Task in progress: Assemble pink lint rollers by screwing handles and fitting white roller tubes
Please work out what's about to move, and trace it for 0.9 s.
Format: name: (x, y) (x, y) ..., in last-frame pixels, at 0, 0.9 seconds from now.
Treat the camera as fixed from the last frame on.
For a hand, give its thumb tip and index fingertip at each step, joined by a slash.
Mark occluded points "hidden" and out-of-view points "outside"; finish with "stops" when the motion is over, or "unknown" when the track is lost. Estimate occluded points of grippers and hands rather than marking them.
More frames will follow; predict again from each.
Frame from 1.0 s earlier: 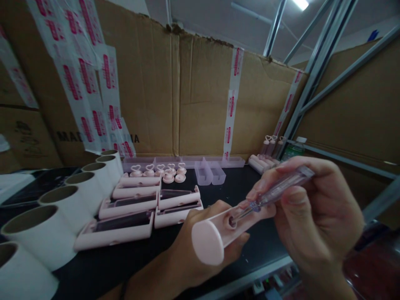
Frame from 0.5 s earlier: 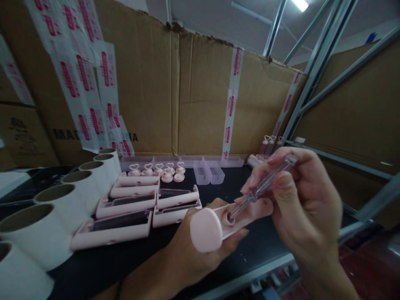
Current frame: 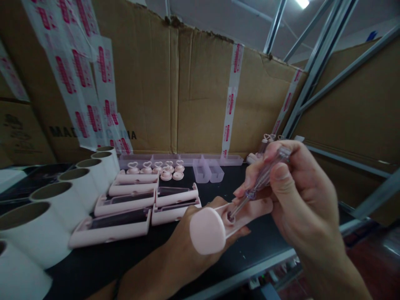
clear-handled screwdriver: (260, 182) (284, 194)
right hand: (275, 163)/(269, 163) (299, 186)/(301, 181)

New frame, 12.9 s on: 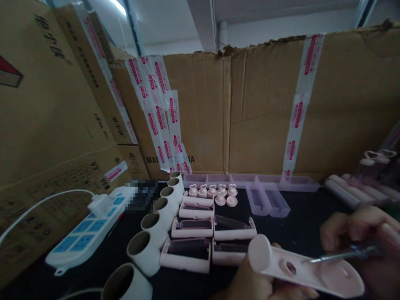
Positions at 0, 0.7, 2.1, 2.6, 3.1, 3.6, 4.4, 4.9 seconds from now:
pink lint roller housing: (297, 270) (292, 268) (298, 267) (296, 266) (298, 261) (305, 268) (309, 272) (309, 272)
clear-handled screwdriver: (350, 254) outside (384, 261) (376, 254) (398, 264) outside (396, 258) (391, 247)
left hand: (327, 297)/(315, 290) (322, 293)/(305, 263) outside/(321, 263) (323, 297)/(317, 260) (322, 283)/(317, 260) (329, 289)/(322, 278) (341, 292)/(327, 289) (337, 286)/(319, 283)
right hand: (381, 237)/(358, 246) outside/(399, 259) (399, 252)/(374, 260) (395, 242)/(364, 257) outside/(383, 262) outside/(388, 266) (399, 226)/(394, 264) (393, 223)/(390, 255)

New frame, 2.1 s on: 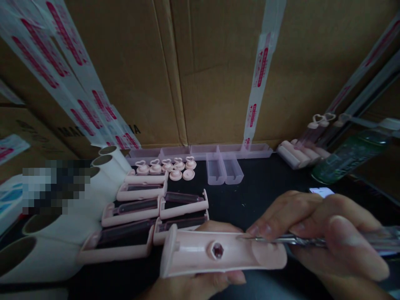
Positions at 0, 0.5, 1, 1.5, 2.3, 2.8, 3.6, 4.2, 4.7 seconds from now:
pink lint roller housing: (221, 252) (220, 250) (222, 245) (232, 247) (235, 251) stops
clear-handled screwdriver: (306, 242) (300, 238) (321, 246) (328, 237) (320, 236) (318, 226) (327, 232) (326, 227) (320, 223)
left hand: (247, 288)/(246, 241) (241, 280)/(243, 239) (241, 268)/(243, 239) (247, 272)/(248, 250) (257, 278)/(251, 258) (254, 271)/(246, 254) (256, 271)/(256, 256) (256, 269)/(250, 253) (253, 269)/(251, 253)
right hand: (324, 227)/(296, 243) (324, 221)/(287, 240) (337, 234)/(306, 246) (384, 218)/(309, 245) (333, 197)/(314, 238) (329, 197)/(314, 231) (327, 192)/(317, 235) (337, 189)/(321, 236) (339, 181)/(313, 229)

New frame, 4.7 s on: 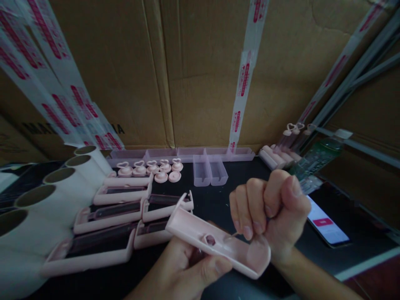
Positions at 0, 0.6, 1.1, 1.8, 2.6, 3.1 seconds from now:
right hand: (288, 175)/(275, 216) (290, 177)/(276, 216) (285, 174)/(277, 218) (297, 171)/(279, 218) (296, 173)/(275, 216) (278, 172)/(271, 214)

